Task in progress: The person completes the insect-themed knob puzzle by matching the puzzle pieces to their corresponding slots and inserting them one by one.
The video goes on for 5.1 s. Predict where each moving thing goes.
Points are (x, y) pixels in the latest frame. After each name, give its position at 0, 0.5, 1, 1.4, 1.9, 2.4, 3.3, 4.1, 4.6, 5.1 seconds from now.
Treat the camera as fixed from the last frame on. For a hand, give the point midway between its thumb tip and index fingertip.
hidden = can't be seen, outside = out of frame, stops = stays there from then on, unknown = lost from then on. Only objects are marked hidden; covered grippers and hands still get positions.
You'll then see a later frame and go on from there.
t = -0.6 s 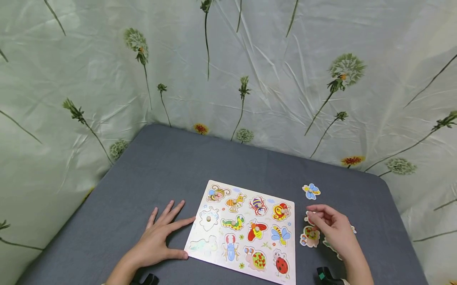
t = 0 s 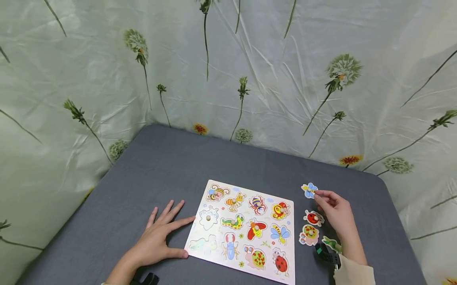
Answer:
blue-winged dragonfly puzzle piece: (310, 190) (309, 191) (308, 190) (307, 188) (305, 191) (306, 195) (305, 195) (306, 197) (306, 202) (298, 217)
right hand: (314, 195) (312, 193) (309, 193) (310, 194) (308, 196) (306, 198) (308, 198) (308, 200) (308, 207) (300, 221)

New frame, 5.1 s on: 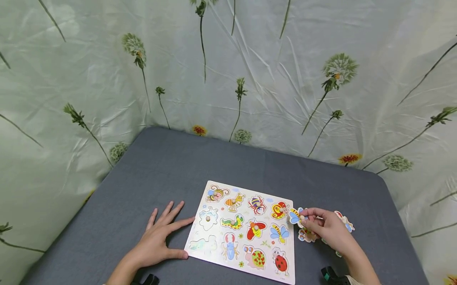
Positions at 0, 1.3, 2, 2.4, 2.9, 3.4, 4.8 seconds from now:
blue-winged dragonfly puzzle piece: (297, 216) (279, 231) stops
right hand: (299, 220) (280, 236) (280, 237) (279, 238) (295, 233) (322, 237) (338, 245)

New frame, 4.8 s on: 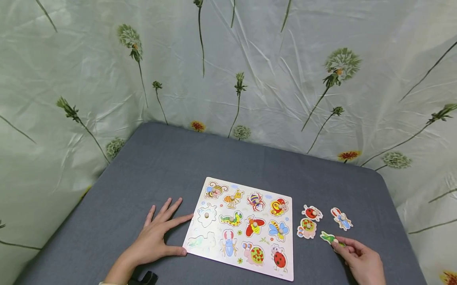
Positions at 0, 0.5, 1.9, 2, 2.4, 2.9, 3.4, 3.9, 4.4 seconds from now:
green grasshopper puzzle piece: (333, 241) (333, 240) (252, 236) (243, 237) (215, 240) (201, 242) stops
right hand: (335, 242) (336, 242) (251, 240) (242, 242) (213, 244) (200, 245) stops

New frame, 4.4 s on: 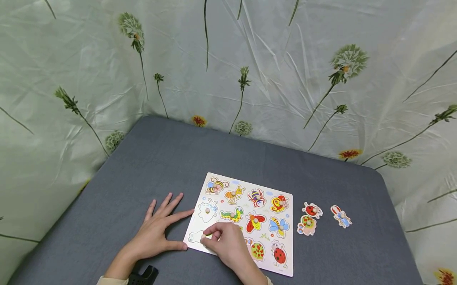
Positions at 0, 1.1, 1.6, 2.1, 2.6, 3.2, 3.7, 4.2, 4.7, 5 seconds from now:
blue and red stag beetle puzzle piece: (341, 216) hidden (339, 216) (339, 216) (339, 215) (337, 216) (326, 215) (298, 221) (277, 227) (268, 230)
right hand: (199, 241) (325, 208) (340, 215) (339, 217) (340, 217) (339, 218) (327, 217) (299, 223) (277, 230) (268, 234)

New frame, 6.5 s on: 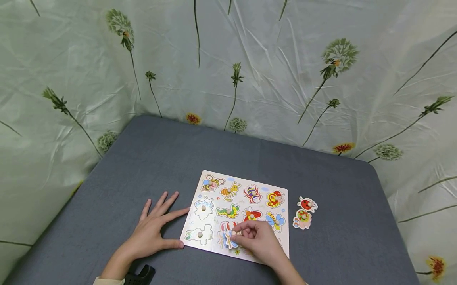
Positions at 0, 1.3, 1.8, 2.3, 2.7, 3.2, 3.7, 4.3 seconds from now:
right hand: (229, 239) (222, 240) (231, 236) (284, 213) (303, 212) (303, 217) stops

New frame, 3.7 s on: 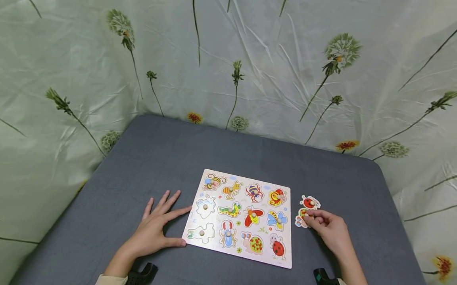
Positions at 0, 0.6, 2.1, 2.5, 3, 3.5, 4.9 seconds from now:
spotted snail puzzle piece: (303, 219) (303, 218) (304, 219) (301, 220) (281, 229) (257, 241) (252, 243)
right hand: (305, 217) (306, 218) (307, 220) (304, 222) (282, 231) (256, 243) (250, 248)

